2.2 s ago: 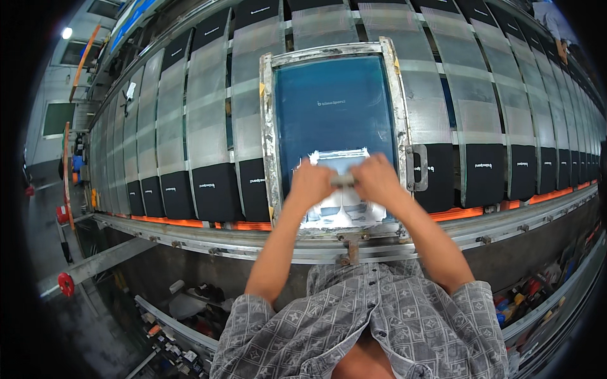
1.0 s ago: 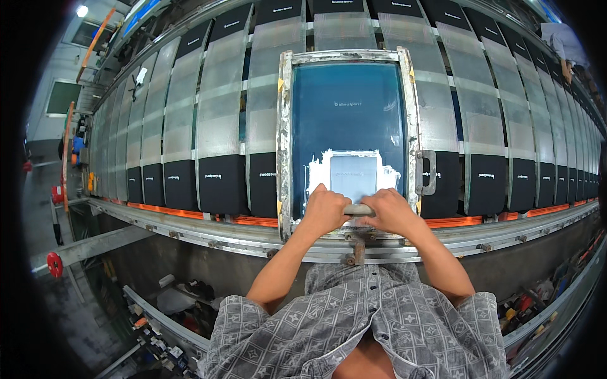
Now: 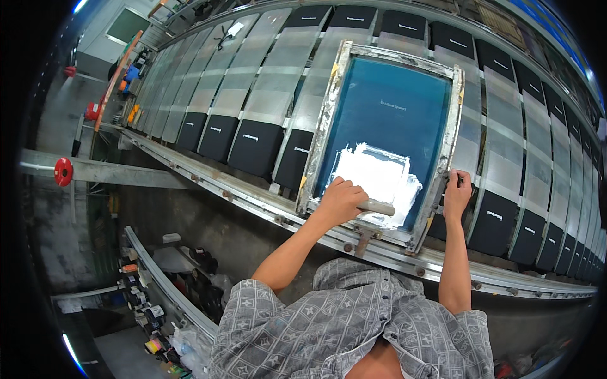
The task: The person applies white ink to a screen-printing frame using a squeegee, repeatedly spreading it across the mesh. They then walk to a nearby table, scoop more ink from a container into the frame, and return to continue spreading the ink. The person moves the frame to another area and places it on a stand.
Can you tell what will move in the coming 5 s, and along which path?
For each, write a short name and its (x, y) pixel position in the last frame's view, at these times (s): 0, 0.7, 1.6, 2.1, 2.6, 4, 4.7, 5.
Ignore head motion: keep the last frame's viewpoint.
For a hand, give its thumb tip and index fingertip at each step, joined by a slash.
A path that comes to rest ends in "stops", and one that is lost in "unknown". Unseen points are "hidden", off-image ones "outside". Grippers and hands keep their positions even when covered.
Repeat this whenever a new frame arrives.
ink-stained squeegee: (374, 208) (390, 152) (369, 205) (374, 194) (380, 174) (317, 140) (303, 182) (320, 131)
screen-printing frame with blue mesh: (383, 144) (381, 144) (381, 144) (381, 144) (380, 148) (310, 125) stops
left hand: (357, 208)/(364, 200) (376, 156)/(373, 148) (359, 206)/(362, 195) (364, 198)/(366, 190) (367, 173)/(375, 167) (308, 145)/(306, 138) (295, 181)/(294, 175) (309, 137)/(310, 129)
right hand: (454, 172)/(453, 176) (394, 157)/(401, 148) (378, 214)/(382, 205) (381, 203)/(387, 197) (448, 169)/(450, 174) (321, 148)/(327, 142) (307, 189)/(310, 181) (325, 140)/(329, 133)

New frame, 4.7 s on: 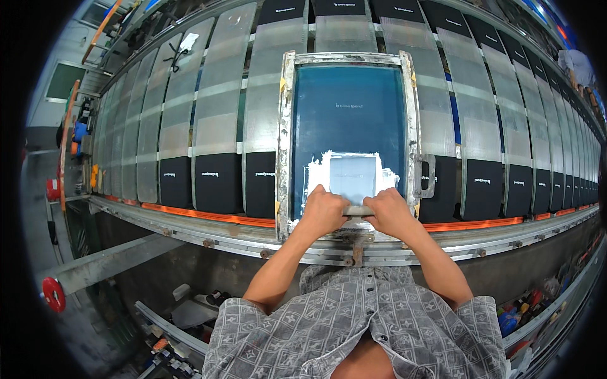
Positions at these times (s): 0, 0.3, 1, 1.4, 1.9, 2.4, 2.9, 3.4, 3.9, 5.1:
ink-stained squeegee: (358, 211) (357, 146) (357, 177) (293, 215) (237, 186) (273, 171) (276, 198) (276, 202) (276, 208) (220, 207)
screen-printing frame with blue mesh: (349, 144) (349, 144) (348, 144) (284, 144) (271, 146) (270, 145) (270, 145) (270, 145) (270, 145) (218, 147)
left hand: (346, 212)/(343, 206) (347, 156)/(345, 147) (343, 186)/(349, 175) (278, 225)/(284, 211) (239, 196)/(232, 194) (263, 177)/(260, 170) (262, 200)/(262, 195) (265, 207)/(264, 201) (263, 208)/(264, 203) (211, 209)/(210, 204)
right hand: (365, 217)/(367, 208) (367, 156)/(369, 147) (427, 149)/(425, 157) (370, 145)/(370, 155) (353, 146)/(355, 155) (305, 144)/(319, 137) (286, 206)/(286, 198) (286, 211)/(287, 203) (281, 212)/(285, 201) (279, 146)/(286, 148)

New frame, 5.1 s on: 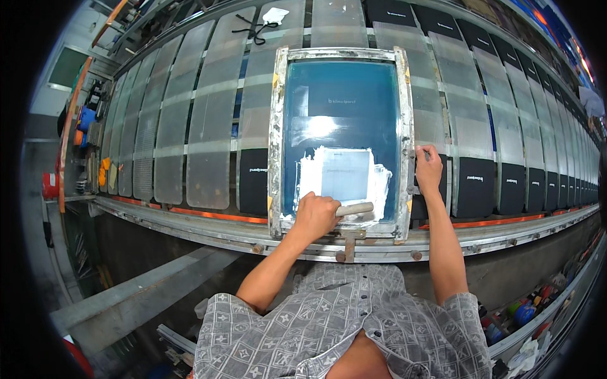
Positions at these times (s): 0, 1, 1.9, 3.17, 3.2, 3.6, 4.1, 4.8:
ink-stained squeegee: (352, 210) (348, 195) (350, 179) (263, 201) (263, 196) (261, 152) (266, 192) (268, 145)
screen-printing frame with blue mesh: (340, 141) (342, 140) (342, 140) (268, 146) (268, 147) (263, 144) stops
left hand: (335, 214)/(336, 208) (339, 199)/(336, 195) (342, 185)/(338, 180) (254, 207)/(252, 198) (253, 204)/(251, 195) (252, 161)/(251, 151) (258, 198)/(257, 190) (258, 156)/(257, 145)
right hand: (418, 147)/(420, 150) (359, 200)/(362, 193) (361, 185)/(363, 177) (337, 148)/(343, 151) (337, 149)/(343, 150) (274, 148)/(285, 138) (277, 198)/(277, 189) (276, 153)/(278, 144)

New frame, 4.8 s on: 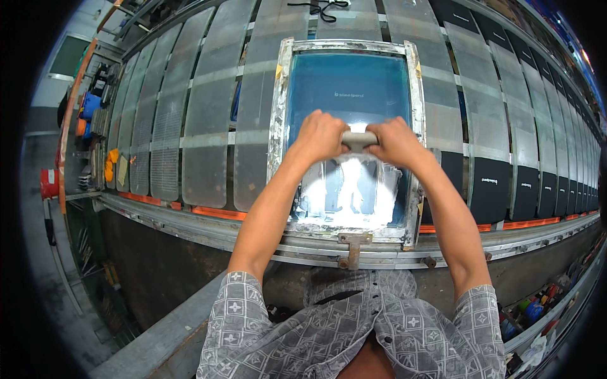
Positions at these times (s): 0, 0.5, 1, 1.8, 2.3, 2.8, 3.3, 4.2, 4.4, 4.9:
ink-stained squeegee: (358, 140) (358, 174) (349, 206) outside (249, 374) (176, 322) (137, 291) (98, 235) (92, 211) (86, 157)
screen-printing frame with blue mesh: (347, 136) (347, 136) (347, 140) (212, 344) (195, 342) (155, 289) (131, 267) (101, 217) (97, 197) (94, 151)
left hand: (344, 152)/(343, 139) (341, 184)/(341, 170) (325, 216)/(337, 202) outside outside/(250, 374) (174, 327)/(178, 324) (135, 296)/(140, 292) (96, 238)/(100, 235) (88, 213)/(93, 212) (83, 158)/(88, 156)
right hand: (370, 150)/(371, 141) (433, 157)/(448, 153) (429, 147)/(423, 151) (420, 257)/(433, 249) (223, 319)/(220, 304) (160, 272)/(172, 273) (127, 253)/(136, 248) (99, 206)/(107, 206) (97, 193)/(105, 194) (94, 160)/(100, 162)

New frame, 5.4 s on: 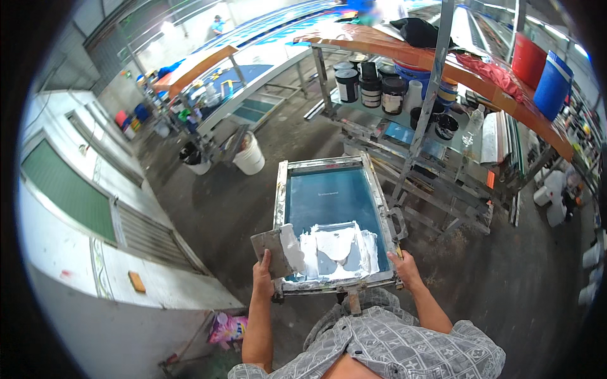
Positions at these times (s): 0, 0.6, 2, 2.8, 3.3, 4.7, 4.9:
ink-stained squeegee: (277, 252) (289, 211) (234, 210) (151, 210) (136, 183) (129, 128) (131, 121)
screen-printing frame with blue mesh: (333, 224) (336, 196) (278, 202) (168, 197) (149, 170) (137, 122) (139, 117)
left hand: (267, 250)/(278, 250) (284, 206)/(290, 213) (227, 207)/(237, 216) (146, 210)/(153, 213) (131, 184)/(137, 187) (126, 127)/(129, 129) (129, 121)/(131, 123)
right hand: (390, 253)/(392, 255) (381, 239)/(381, 245) (290, 199)/(306, 206) (183, 178)/(197, 179) (158, 155)/(168, 156) (143, 121)/(145, 124) (143, 118)/(145, 122)

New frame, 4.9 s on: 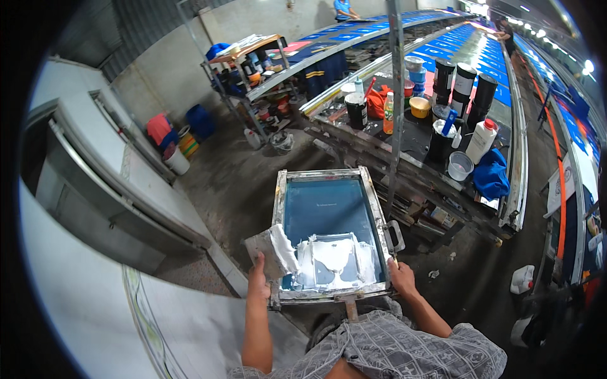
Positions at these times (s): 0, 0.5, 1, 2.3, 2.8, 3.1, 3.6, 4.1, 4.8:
ink-stained squeegee: (271, 253) (261, 186) (287, 177) (310, 188) (319, 131) (289, 82) (284, 70) (267, 104) (262, 96)
screen-printing frame with blue mesh: (329, 233) (303, 195) (314, 200) (318, 185) stops
black tub of white ink: (357, 111) (357, 111) (357, 111) (360, 107) (312, 99) (292, 100) (284, 109) (276, 96) (264, 92)
red spatula: (370, 88) (370, 88) (370, 88) (369, 88) (305, 88) (272, 83) (275, 88) (275, 78) (252, 84)
left hand: (259, 255)/(268, 253) (256, 179)/(263, 187) (284, 169)/(287, 178) (366, 128)/(360, 106) (306, 114)/(323, 102) (292, 116)/(300, 97) (276, 124)/(292, 117) (269, 112)/(287, 101) (262, 108)/(277, 91)
right hand: (390, 261)/(393, 271) (322, 252)/(319, 266) (286, 256)/(282, 263) (300, 185)/(307, 190) (308, 130)/(323, 136) (282, 90)/(291, 83) (276, 77)/(283, 75) (266, 106)/(269, 103) (259, 98)/(261, 93)

